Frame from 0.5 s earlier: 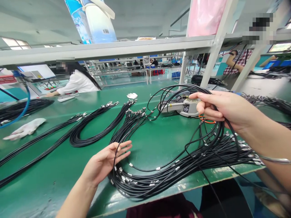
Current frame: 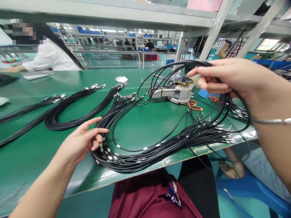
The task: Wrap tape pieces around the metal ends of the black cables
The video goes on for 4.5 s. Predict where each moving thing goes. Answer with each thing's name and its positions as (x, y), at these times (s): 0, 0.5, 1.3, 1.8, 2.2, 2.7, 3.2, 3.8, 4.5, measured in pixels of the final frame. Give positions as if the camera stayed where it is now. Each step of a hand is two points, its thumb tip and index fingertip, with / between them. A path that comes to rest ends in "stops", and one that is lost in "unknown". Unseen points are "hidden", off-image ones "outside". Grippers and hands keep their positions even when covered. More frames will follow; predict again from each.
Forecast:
bunch of black cables: (207, 68) (206, 81) (173, 123) (173, 124) (174, 130) (178, 146) (131, 127) (136, 133) (117, 142)
single black cable: (92, 142) (95, 156) (124, 136) (151, 141) (135, 141) (120, 141) (112, 131) hidden hidden
left hand: (103, 132)/(104, 120) (103, 152)/(108, 146) (85, 130)/(94, 122) (168, 139)/(166, 135) (121, 145)/(121, 145) (93, 130)/(92, 128) (116, 128)/(116, 125) (114, 117)/(114, 116) unknown
right hand: (196, 73)/(188, 77) (190, 87)/(184, 93) (165, 132)/(158, 131) (165, 133)/(159, 130) (164, 136)/(160, 137) (171, 151)/(166, 148) (121, 130)/(118, 127) (124, 142)/(121, 145) (111, 154)/(115, 156)

